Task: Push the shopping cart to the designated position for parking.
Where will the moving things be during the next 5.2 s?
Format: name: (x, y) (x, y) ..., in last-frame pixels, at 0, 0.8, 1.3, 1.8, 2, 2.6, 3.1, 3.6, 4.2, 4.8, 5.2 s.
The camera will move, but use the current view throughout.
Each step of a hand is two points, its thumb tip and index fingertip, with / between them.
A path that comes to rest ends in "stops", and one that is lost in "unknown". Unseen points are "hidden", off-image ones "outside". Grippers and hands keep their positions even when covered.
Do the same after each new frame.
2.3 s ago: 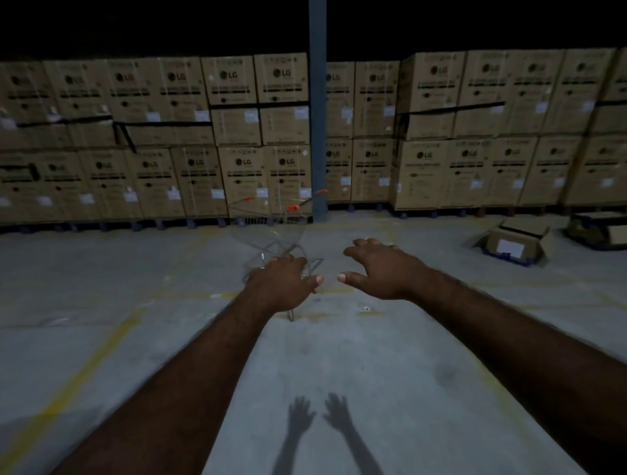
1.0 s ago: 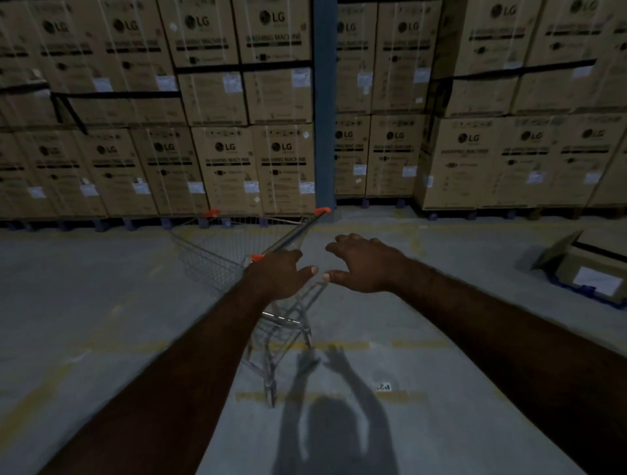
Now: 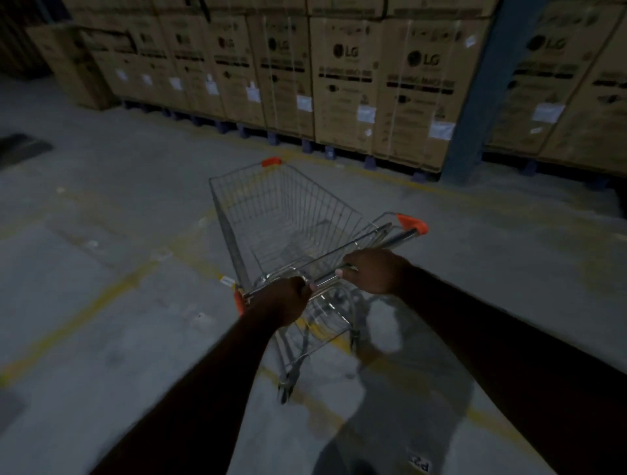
wire shopping cart with orange handle ends: (289, 230) (274, 249) (254, 273) (244, 321) (248, 347) outside outside outside hidden hidden hidden
left hand: (312, 282)/(299, 297) (313, 318)/(301, 340) (355, 329)/(341, 361) (418, 358)/(412, 394) (453, 380)/(450, 418) outside outside outside unknown
right hand: (337, 270)/(348, 268) (336, 298)/(356, 300) (364, 303)/(363, 299) (417, 325)/(395, 311) (451, 340)/(415, 326) (540, 423)/(469, 395) outside/(518, 473) outside unknown

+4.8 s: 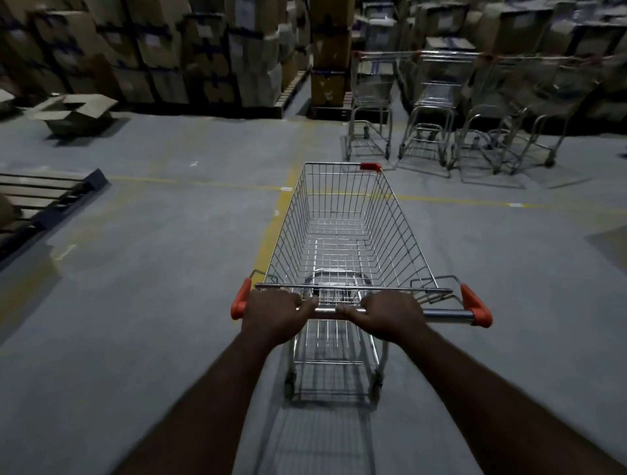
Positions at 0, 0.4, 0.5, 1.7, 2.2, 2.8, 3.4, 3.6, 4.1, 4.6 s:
wire shopping cart with orange handle ends: (341, 237) (336, 170) (332, 157) (336, 89) (323, 75) (319, 61) (314, 51) (311, 48) (309, 44) (311, 43)
left hand: (317, 297)/(299, 308) (328, 207)/(309, 226) (330, 192)/(314, 210) (338, 111)/(330, 121) (324, 93)/(318, 101) (319, 77)/(314, 85) (313, 63)/(309, 72) (309, 60)/(306, 69) (302, 55)/(299, 58) (301, 51)/(296, 52)
right hand: (337, 310)/(370, 319) (342, 211)/(365, 227) (342, 194)/(363, 209) (348, 112)/(358, 119) (333, 92)/(343, 98) (327, 77)/(335, 85) (320, 64)/(327, 72) (316, 61)/(323, 69) (306, 55)/(314, 63) (305, 54)/(313, 61)

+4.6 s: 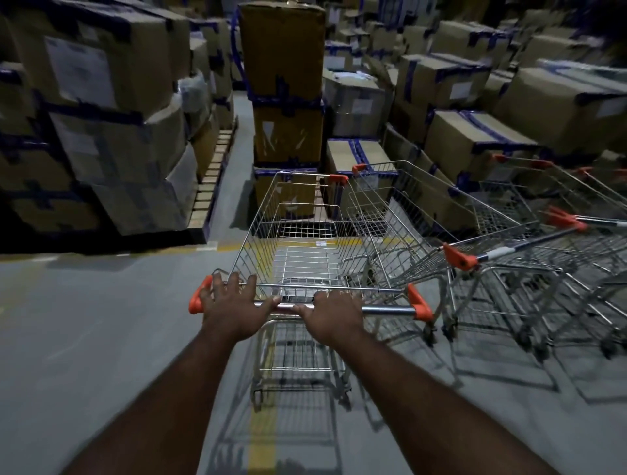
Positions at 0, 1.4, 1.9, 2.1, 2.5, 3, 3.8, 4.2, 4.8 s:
left hand: (278, 293)/(253, 271) outside outside outside outside outside outside outside outside
right hand: (296, 303)/(321, 303) outside outside outside outside outside outside outside outside

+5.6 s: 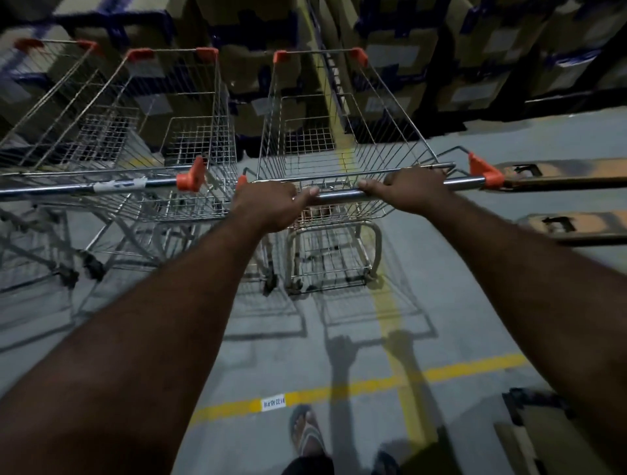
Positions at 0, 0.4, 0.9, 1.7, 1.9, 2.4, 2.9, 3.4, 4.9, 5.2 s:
wire shopping cart with orange corners: (328, 132) (328, 148) (341, 177) (352, 225) (353, 235) (350, 252) (355, 255) (357, 254) (373, 251) (373, 251)
left hand: (317, 188)/(293, 202) (319, 229)/(283, 229) (342, 292)/(319, 292) (364, 447)/(322, 431) outside/(325, 462) outside outside outside outside outside
right hand: (360, 184)/(389, 196) (401, 230)/(425, 227) (432, 294)/(449, 279) (465, 456)/(484, 413) outside/(495, 446) outside outside outside outside outside

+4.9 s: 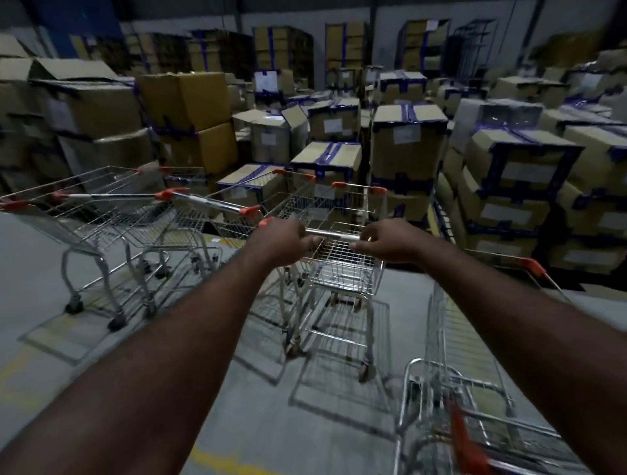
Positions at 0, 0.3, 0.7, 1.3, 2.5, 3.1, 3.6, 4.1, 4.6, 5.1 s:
wire shopping cart with orange corners: (348, 235) (348, 235) (348, 235) (347, 225) (358, 252) (348, 266) (330, 281) (325, 291) (327, 295) (326, 301)
left hand: (318, 238)/(302, 247) (284, 219)/(273, 227) (290, 219)/(278, 226) (308, 219)/(303, 235) (304, 254)/(292, 265) (290, 292)/(275, 297) (260, 329)/(240, 335) (240, 358)/(219, 364) (231, 372)/(216, 372) (224, 387)/(206, 389)
right hand: (348, 245)/(361, 247) (318, 221)/(331, 222) (316, 224)/(329, 224) (332, 226)/(347, 242) (326, 264)/(352, 277) (317, 301)/(345, 305) (291, 338)/(326, 335) (274, 372)/(312, 371) (266, 389)/(307, 384) (263, 402)/(305, 395)

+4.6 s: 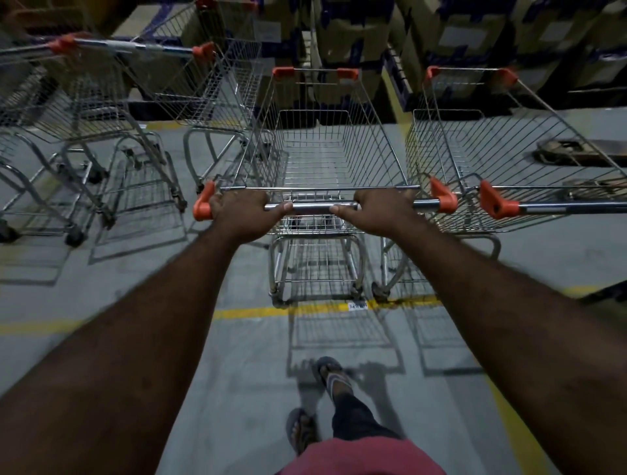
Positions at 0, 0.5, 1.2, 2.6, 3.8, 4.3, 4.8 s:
wire shopping cart with orange corners: (316, 147) (316, 154) (317, 155) (334, 151) stops
left hand: (290, 202)/(267, 213) (292, 213)/(268, 225) (292, 214)/(268, 225) (110, 67)/(100, 63) (74, 19)/(72, 12) (102, 30)/(102, 39) (123, 41)/(122, 57)
right hand: (333, 204)/(357, 200) (335, 213)/(359, 207) (336, 216)/(360, 212) (124, 61)/(158, 64) (97, 9)/(127, 5) (130, 36)/(151, 47) (134, 37)/(163, 60)

